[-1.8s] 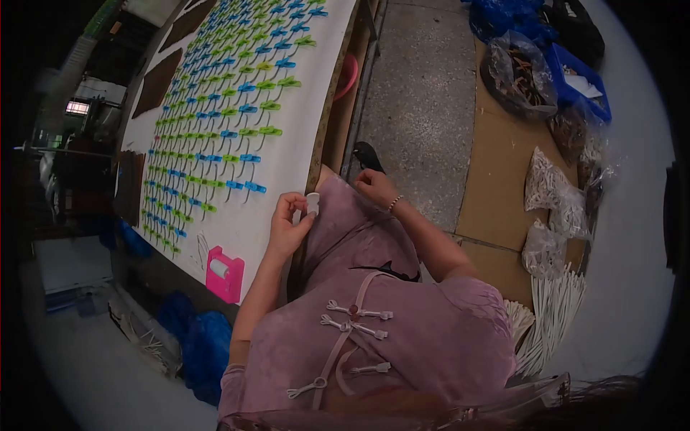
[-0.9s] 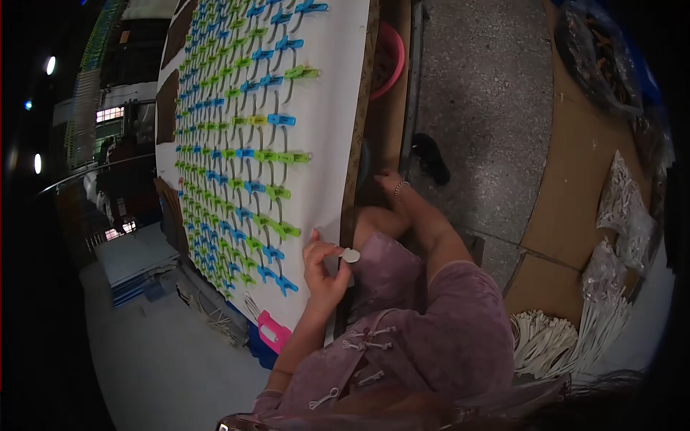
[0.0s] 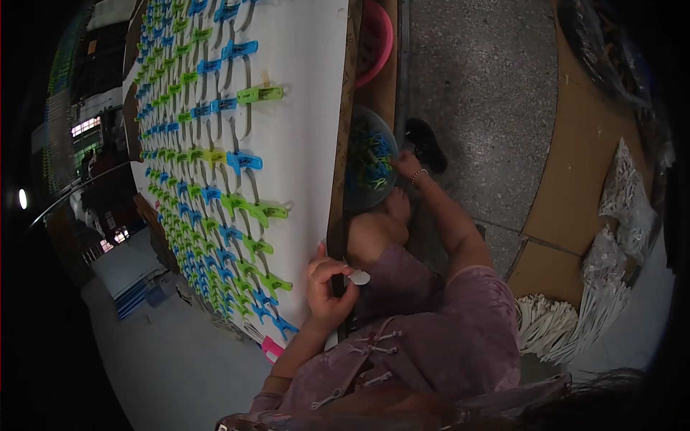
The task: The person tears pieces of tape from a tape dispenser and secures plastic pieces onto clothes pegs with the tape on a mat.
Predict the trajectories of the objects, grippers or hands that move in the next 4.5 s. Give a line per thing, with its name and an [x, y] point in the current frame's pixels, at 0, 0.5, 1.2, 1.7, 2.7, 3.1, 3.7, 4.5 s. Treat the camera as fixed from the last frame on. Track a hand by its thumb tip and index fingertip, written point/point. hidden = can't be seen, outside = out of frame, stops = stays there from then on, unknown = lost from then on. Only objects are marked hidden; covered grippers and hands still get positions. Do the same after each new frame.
translucent bowl of clothes pegs: [369, 158] [370, 156] [372, 151] [402, 120] [418, 281] [376, 309] [368, 318] [375, 305]
white plastic strip: [358, 277] [361, 267] [362, 263] [356, 260] [341, 299] [334, 388] [318, 379] [307, 374]
left hand: [352, 278]/[341, 269] [351, 270]/[341, 260] [352, 265]/[339, 253] [345, 272]/[331, 257] [346, 303]/[325, 293] [339, 383]/[321, 384] [328, 385]/[312, 376] [314, 378]/[300, 371]
right hand: [388, 163]/[396, 156] [367, 166]/[358, 155] [371, 150]/[375, 127] [439, 134]/[444, 130] [473, 346]/[487, 319] [409, 355]/[419, 338] [391, 371]/[407, 353] [389, 347]/[389, 314]

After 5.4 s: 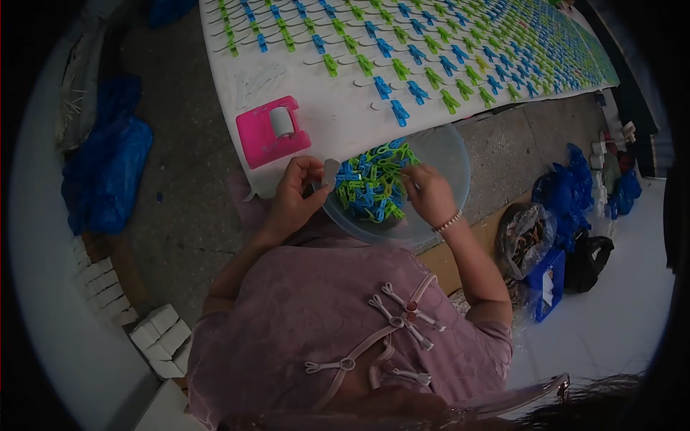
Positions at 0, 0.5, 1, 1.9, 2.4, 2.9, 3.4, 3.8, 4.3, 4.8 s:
white plastic strip: [329, 175] [321, 177] [315, 152] [302, 146] [290, 136] [322, 85] stops
blue clothes peg: hidden hidden hidden [322, 156] [310, 147] [341, 85] stops
white plastic strip: hidden hidden hidden hidden hidden hidden hidden [245, 87] [257, 116] [252, 121]
left hand: [328, 189]/[320, 165] [321, 195]/[312, 169] [318, 179]/[310, 151] [303, 171]/[292, 141] [295, 166]/[281, 135] [217, 114]/[201, 100] [241, 92]/[229, 88] [235, 90]/[230, 91] [240, 119]/[240, 112] [236, 128]/[231, 124]
right hand: [408, 180]/[408, 169] [372, 163]/[370, 160] [359, 232]/[352, 220] [339, 170]/[341, 145] [338, 161]/[334, 147] [348, 94]/[357, 91] [345, 92]/[355, 86] [315, 89]/[312, 81] [282, 117]/[278, 112] [277, 118]/[273, 114]

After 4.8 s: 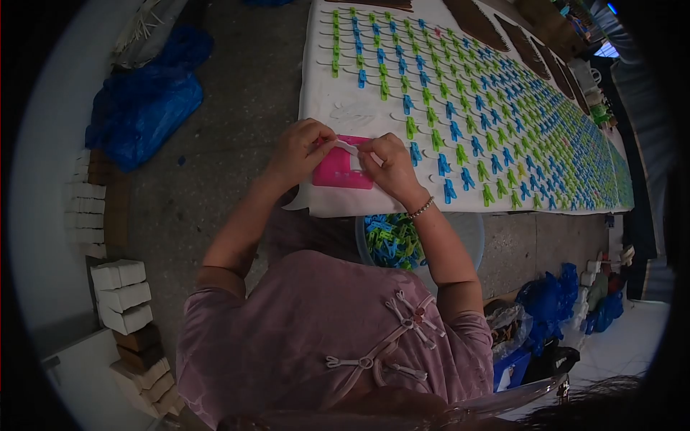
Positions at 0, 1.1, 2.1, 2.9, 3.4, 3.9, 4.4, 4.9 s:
white plastic strip: [346, 147] [366, 142] [368, 154] [353, 146] [347, 185] [374, 203] [382, 205] [409, 172]
blue clothes peg: hidden hidden hidden hidden [412, 234] [394, 218] [392, 217] [423, 183]
left hand: [332, 145]/[329, 139] [357, 156]/[353, 148] [351, 158]/[352, 145] [352, 161]/[347, 138] [344, 206]/[345, 183] [367, 222]/[369, 196] [371, 224]/[372, 198] [343, 186]/[340, 168]
right hand: [364, 155]/[364, 150] [364, 157]/[367, 138] [385, 159]/[383, 143] [401, 223]/[404, 215] [409, 244]/[412, 232] [406, 235]/[416, 222] [402, 232]/[408, 223] [433, 193]/[430, 198]

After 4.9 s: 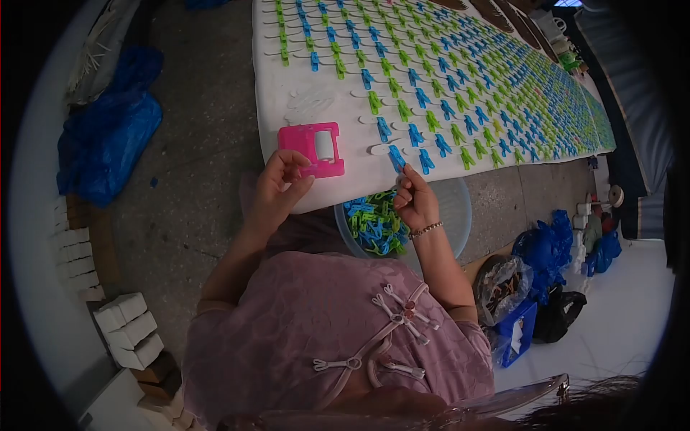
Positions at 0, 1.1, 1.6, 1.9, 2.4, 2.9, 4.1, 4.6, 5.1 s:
white plastic strip: hidden hidden hidden [303, 89] [309, 130] [311, 137] [334, 126] [315, 139] [326, 143]
left hand: [312, 181]/[305, 162] [307, 95]/[301, 79] [306, 99]/[300, 90] [300, 89]/[295, 84] [311, 124]/[317, 118] [296, 132]/[295, 126] [324, 147]/[317, 142] [304, 144]/[302, 127] [309, 148]/[307, 136]
right hand: [409, 167]/[407, 172] [406, 164]/[398, 165] [411, 168]/[401, 173] [416, 172]/[415, 177] [338, 145]/[332, 136] [329, 142]/[325, 134] [333, 143]/[334, 116] [325, 148]/[320, 129] [345, 147]/[339, 131]

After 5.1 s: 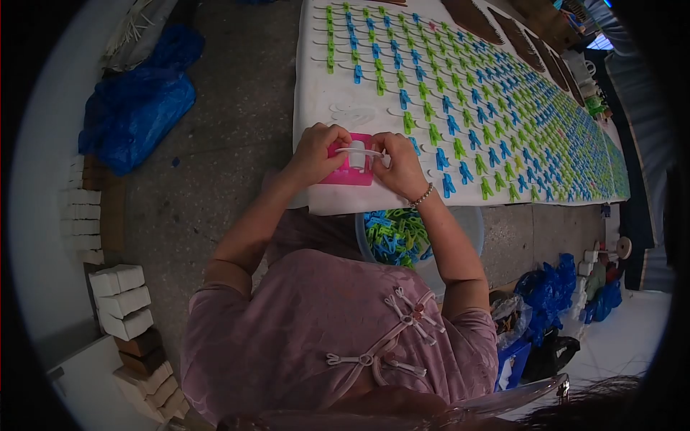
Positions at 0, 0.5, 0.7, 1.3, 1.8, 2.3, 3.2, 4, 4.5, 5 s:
white plastic strip: [361, 152] [391, 145] [366, 135] [347, 161] [359, 167] [365, 177] [403, 106] [368, 101] stops
blue clothes peg: hidden hidden hidden hidden [408, 196] [377, 193] [418, 112] [383, 105] stops
pile of white plastic strips: [351, 113] [351, 113] [351, 113] [351, 113] [351, 113] [351, 113] [351, 113] [339, 98] [335, 98] [344, 98]
left hand: [344, 154]/[344, 142] [379, 156]/[380, 142] [361, 146]/[358, 129] [343, 182]/[342, 157] [354, 189]/[355, 163] [357, 199]/[356, 170] [353, 125]/[355, 99] [331, 112]/[324, 97] [340, 111]/[328, 97] [333, 113]/[331, 96]
right hand: [377, 159]/[375, 143] [410, 158]/[410, 142] [403, 225]/[403, 220] [385, 228]/[382, 218] [415, 212]/[423, 189] [389, 207]/[392, 187] [421, 126]/[431, 127] [383, 111]/[392, 114] [383, 108]/[396, 109] [394, 123]/[404, 123]

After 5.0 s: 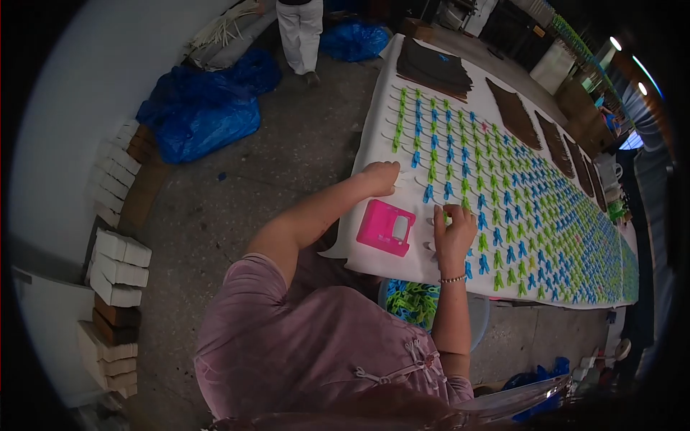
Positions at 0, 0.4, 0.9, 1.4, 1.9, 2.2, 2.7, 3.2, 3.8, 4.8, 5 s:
pile of white plastic strips: [402, 178] [408, 165] [421, 320] [418, 320] [408, 315] stops
white plastic strip: hidden hidden hidden hidden [407, 285] [402, 267] [399, 231] [405, 214] [397, 218] [416, 213] [407, 216]
left hand: [388, 187]/[391, 173] [396, 179]/[398, 159] [406, 324]/[418, 313] [408, 326]/[422, 307] [404, 298]/[391, 294] [390, 257]/[391, 262] [390, 221]/[396, 216] [400, 203]/[400, 198] [386, 214]/[384, 210] [401, 227]/[400, 220] [400, 219]/[401, 207]
right hand: [438, 209]/[445, 210] [448, 236]/[454, 235] [457, 266]/[459, 266] [442, 267]/[446, 269] [408, 292]/[410, 290] [414, 270]/[413, 275] [401, 246]/[405, 245] [412, 222]/[414, 216] [413, 227]/[412, 220] [410, 226]/[417, 208] [404, 226]/[411, 209]

